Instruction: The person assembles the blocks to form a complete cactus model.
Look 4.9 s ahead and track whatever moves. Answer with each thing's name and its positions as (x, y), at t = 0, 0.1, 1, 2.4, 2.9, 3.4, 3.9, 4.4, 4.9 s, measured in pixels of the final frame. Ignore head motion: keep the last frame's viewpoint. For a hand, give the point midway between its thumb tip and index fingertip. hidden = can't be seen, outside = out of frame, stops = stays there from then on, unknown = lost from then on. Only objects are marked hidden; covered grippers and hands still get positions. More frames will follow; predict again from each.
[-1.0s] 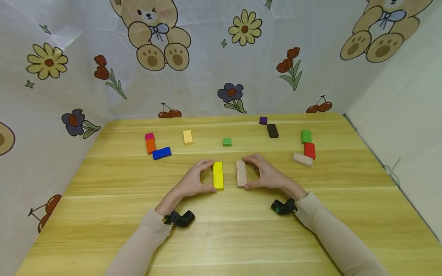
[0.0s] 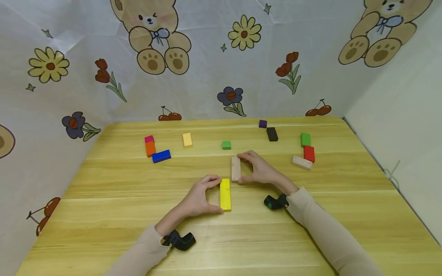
left hand: (226, 195) (227, 197) (232, 198) (233, 186) stops
right hand: (240, 169) (239, 168) (234, 165) (236, 157) (233, 141) (231, 143) (232, 145) (233, 148) (232, 150)

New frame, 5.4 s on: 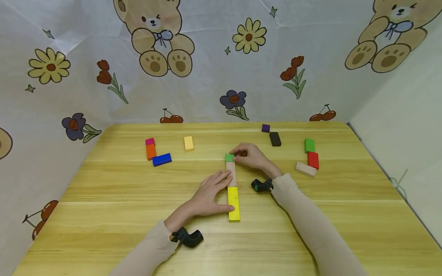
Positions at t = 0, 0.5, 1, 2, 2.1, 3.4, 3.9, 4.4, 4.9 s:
shorter natural wood block: (306, 169) (306, 169) (306, 169) (306, 170) (306, 170) (305, 169) (293, 167) (259, 166) (248, 168)
right hand: (235, 156) (235, 156) (245, 156) (316, 168) (316, 170) (314, 172) (302, 170) (267, 168) (255, 169)

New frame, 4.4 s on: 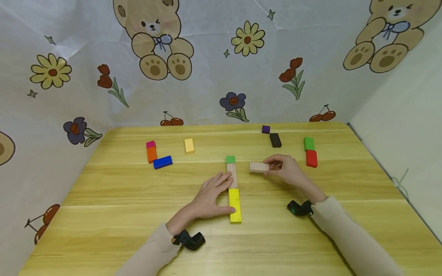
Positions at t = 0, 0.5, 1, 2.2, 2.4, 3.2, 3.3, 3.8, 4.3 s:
shorter natural wood block: (260, 167) (248, 169) stops
right hand: (267, 169) (255, 170) (253, 173) (279, 153) (300, 146) (321, 156) stops

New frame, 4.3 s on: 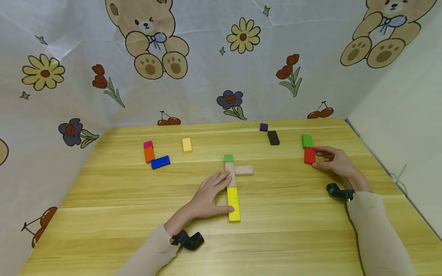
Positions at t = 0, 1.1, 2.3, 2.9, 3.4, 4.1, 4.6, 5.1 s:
red block: (309, 156) (282, 149) (250, 156) stops
right hand: (317, 156) (289, 149) (256, 156) (255, 157) (255, 158) (255, 158) (267, 151) (313, 126)

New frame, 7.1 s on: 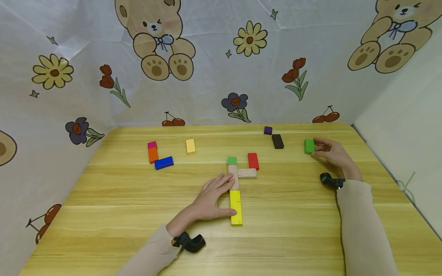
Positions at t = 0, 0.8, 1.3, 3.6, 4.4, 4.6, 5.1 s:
green rectangular block: (309, 146) (309, 143) (283, 132) (251, 146) stops
right hand: (317, 146) (316, 141) (291, 132) (257, 146) (255, 142) (254, 150) (254, 159)

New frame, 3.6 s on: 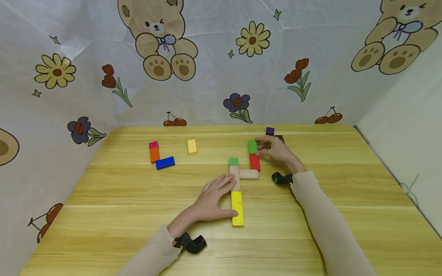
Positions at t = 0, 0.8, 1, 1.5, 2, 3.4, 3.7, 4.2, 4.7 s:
short pale yellow block: (192, 146) (192, 146) (192, 146) (192, 146) (192, 146) (192, 146) (192, 147) (194, 146) (221, 139)
right hand: (259, 147) (257, 143) (256, 151) (256, 160) unknown

